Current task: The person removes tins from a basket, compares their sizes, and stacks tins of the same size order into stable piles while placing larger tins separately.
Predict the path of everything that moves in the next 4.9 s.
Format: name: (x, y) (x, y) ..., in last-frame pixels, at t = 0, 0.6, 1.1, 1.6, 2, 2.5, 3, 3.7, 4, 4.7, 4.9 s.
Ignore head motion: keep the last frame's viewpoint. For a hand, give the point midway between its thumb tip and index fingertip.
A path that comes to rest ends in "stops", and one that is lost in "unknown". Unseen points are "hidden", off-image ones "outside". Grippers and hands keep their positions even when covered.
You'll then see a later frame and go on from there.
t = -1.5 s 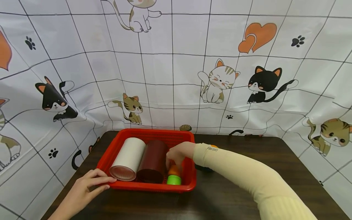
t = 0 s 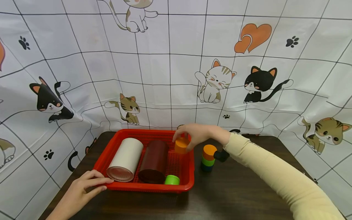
small orange tin: (181, 145) (200, 139) (209, 140) (211, 142) (212, 144) stops
right hand: (177, 146) (194, 139) (203, 140) (206, 142) (207, 143) (207, 144) (207, 145) (207, 145) (207, 145) (197, 143) (190, 146)

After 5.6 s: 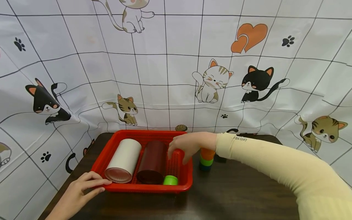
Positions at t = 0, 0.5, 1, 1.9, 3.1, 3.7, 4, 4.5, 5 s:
small green tin: (171, 181) (171, 181) (171, 181) (170, 181) (172, 170) (173, 157) (179, 145) (197, 132) (207, 129)
right hand: (174, 162) (169, 171) (166, 174) (167, 182) (169, 170) (169, 158) (175, 146) (192, 132) (202, 128)

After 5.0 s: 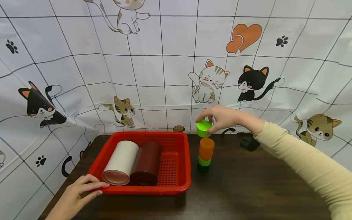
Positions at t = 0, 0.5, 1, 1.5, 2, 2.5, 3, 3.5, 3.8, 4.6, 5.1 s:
small green tin: (204, 129) (207, 132) (208, 135) stops
right hand: (199, 128) (203, 131) (204, 133) (204, 136) (204, 137) (204, 137) (204, 137) (204, 138) (204, 138) (204, 138) (201, 136)

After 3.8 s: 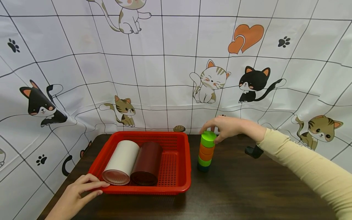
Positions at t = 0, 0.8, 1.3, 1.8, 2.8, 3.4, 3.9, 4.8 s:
right hand: (205, 138) (205, 138) (202, 137) (194, 135) (154, 149) (143, 162) (141, 171) (142, 176)

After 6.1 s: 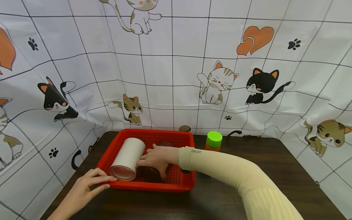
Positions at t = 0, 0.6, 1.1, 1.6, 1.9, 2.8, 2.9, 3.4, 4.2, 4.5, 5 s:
large maroon tin: (154, 162) (154, 162) (153, 158) (149, 145) (152, 142) (161, 141) (164, 142) (179, 152) (220, 160) (245, 154) (250, 153)
right hand: (147, 174) (145, 165) (145, 158) (143, 140) (147, 134) (158, 129) (162, 130) (178, 138) (223, 146) (250, 143) (253, 142)

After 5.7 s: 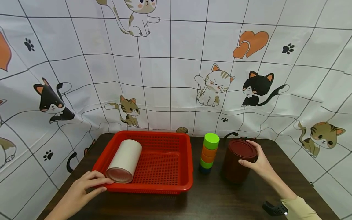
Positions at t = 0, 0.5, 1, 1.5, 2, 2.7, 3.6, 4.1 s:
right hand: (241, 149) (238, 151) (238, 151) (237, 152) (237, 153) (237, 153) (230, 132) (188, 130)

